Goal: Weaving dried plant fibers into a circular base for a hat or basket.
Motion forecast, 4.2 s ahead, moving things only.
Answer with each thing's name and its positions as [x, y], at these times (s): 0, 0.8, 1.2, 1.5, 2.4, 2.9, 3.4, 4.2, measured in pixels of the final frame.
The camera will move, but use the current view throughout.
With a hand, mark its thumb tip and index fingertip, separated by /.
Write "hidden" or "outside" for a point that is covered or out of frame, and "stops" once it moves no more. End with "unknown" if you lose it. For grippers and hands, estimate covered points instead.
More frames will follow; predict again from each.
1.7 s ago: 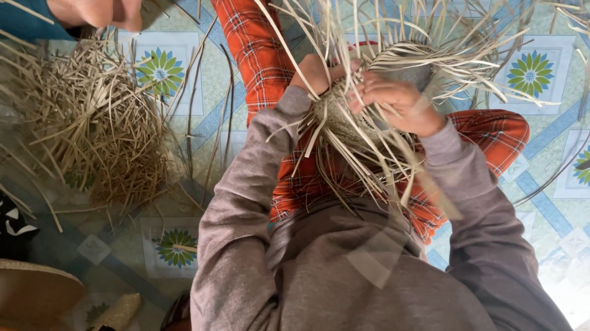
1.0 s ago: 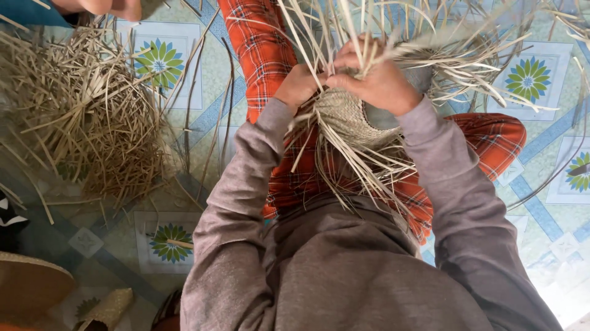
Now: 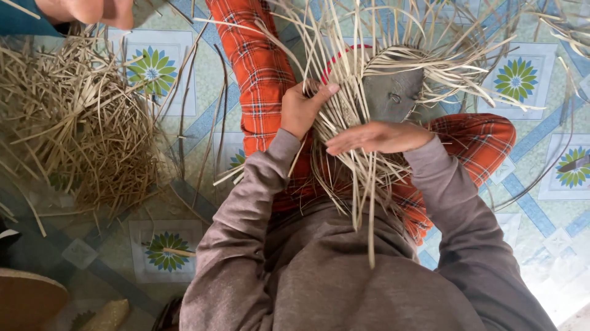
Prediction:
left hand: [335, 88]/[323, 96] [343, 80]/[318, 99] [351, 75]/[321, 97] [351, 78]/[319, 96] [313, 96]/[307, 108] [313, 102]/[311, 104] [302, 103]/[300, 102] [300, 112]/[300, 109]
right hand: [376, 145]/[335, 140] [346, 128]/[336, 128] [358, 201]/[343, 204] [345, 150]/[340, 141] [332, 107]/[330, 101] [328, 99]/[324, 97] [331, 100]/[320, 101] [301, 105]/[307, 104]

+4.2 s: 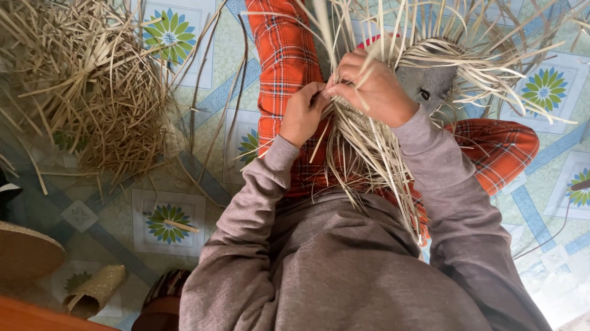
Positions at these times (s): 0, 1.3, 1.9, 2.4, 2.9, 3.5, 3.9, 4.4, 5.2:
left hand: [326, 98]/[326, 95] [320, 108]/[317, 104] [333, 87]/[331, 85] [327, 86]/[329, 88] [343, 89]/[341, 88] [347, 89]/[349, 80] [328, 86]/[334, 80] [332, 83]/[335, 85] [345, 80]/[343, 89]
right hand: [331, 90]/[336, 90] [339, 94]/[339, 97] [359, 92]/[347, 85] [342, 73]/[346, 71] [340, 72]/[341, 68] [347, 68]/[347, 68] [353, 69]/[349, 68] [361, 103]/[340, 106] [361, 98]/[352, 91]

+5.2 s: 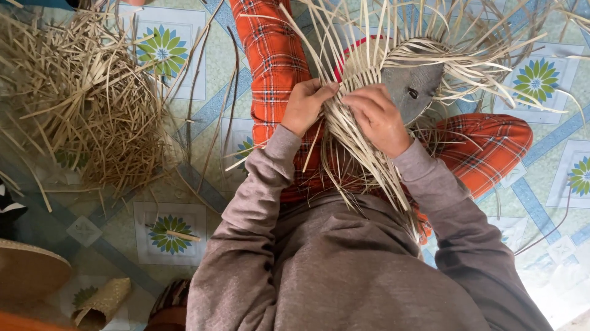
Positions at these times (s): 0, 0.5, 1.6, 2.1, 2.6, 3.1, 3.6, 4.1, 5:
left hand: [335, 87]/[334, 95] [331, 86]/[333, 94] [337, 88]/[334, 95] [338, 89]/[338, 91] [344, 102]/[339, 96] [343, 98]/[341, 96] [336, 90]/[332, 96] [323, 101]/[322, 100] [317, 103]/[319, 99]
right hand: [351, 103]/[341, 97] [357, 90]/[338, 77] [337, 68]/[337, 67] [330, 69]/[333, 68] [329, 67]/[331, 68] [332, 67]/[335, 66] [355, 114]/[345, 117] [337, 85]/[338, 75] [342, 67]/[342, 68]

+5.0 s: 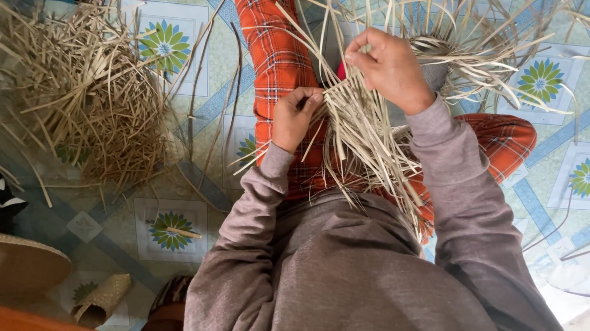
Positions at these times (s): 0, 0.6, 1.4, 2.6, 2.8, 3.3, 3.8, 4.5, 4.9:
left hand: [319, 99]/[321, 95] [321, 102]/[319, 98] [324, 90]/[326, 90] [231, 53]/[197, 23] [239, 100]/[230, 83] [394, 161]/[412, 162] [487, 250]/[498, 252] [503, 220]/[504, 216] [469, 146]/[474, 141]
right hand: [345, 63]/[345, 63] [342, 85]/[333, 79] [366, 111]/[345, 119] [419, 150]/[422, 141] [515, 185]/[519, 179] [488, 218]/[491, 215] [473, 164]/[472, 166] [473, 228]/[471, 222] [487, 282]/[495, 289]

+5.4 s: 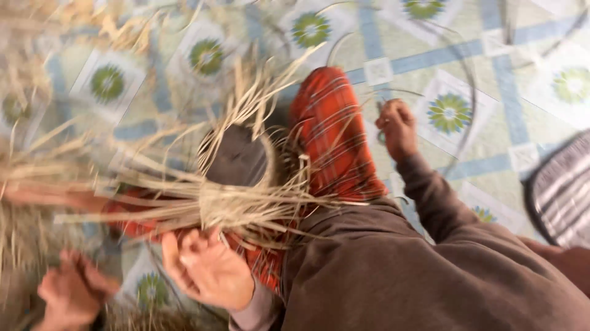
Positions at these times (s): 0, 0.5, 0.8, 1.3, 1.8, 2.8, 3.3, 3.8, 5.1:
single long pale fiber strip: hidden hidden hidden [316, 185] [251, 206] [205, 210] [282, 181] [288, 110] [238, 182]
left hand: [191, 254]/[172, 236] [276, 214]/[276, 199] [281, 219]/[283, 205] [315, 200]/[308, 181] [175, 214]/[177, 215] [143, 261]/[141, 257] [266, 207]/[268, 204] [247, 205]/[252, 204] [174, 301]/[179, 292]
right hand: [386, 112]/[388, 112] [377, 123]/[384, 119] [442, 129]/[448, 134] [329, 186]/[326, 181] [333, 200]/[324, 197] [335, 121]/[332, 120] [290, 189]/[281, 187] [295, 111]/[295, 120] [438, 66]/[443, 74]

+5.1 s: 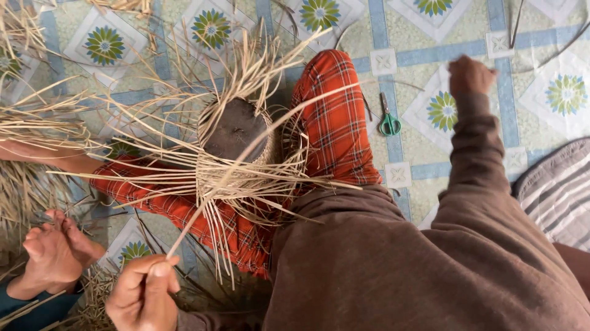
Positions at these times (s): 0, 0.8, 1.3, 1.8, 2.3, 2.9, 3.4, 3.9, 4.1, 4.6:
partly woven straw basket on round mold: [237, 145] [237, 145] [236, 148] [243, 132] [233, 141] [241, 136] stops
single long pale fiber strip: [247, 152] [222, 191] hidden hidden hidden hidden hidden hidden hidden hidden
left hand: [172, 267]/[178, 258] [185, 250]/[179, 247] [208, 282]/[212, 281] [180, 260]/[179, 254] [201, 188]/[198, 184] [212, 179]/[212, 176] [215, 171]/[221, 171] stops
right hand: [448, 62]/[451, 71] [263, 135]/[262, 132] [208, 167]/[214, 165] [215, 151]/[221, 147] [212, 162]/[217, 160] [216, 158]/[218, 158] [212, 159]/[213, 161] [212, 160]/[208, 162] [212, 165]/[209, 169] [198, 167]/[198, 167]

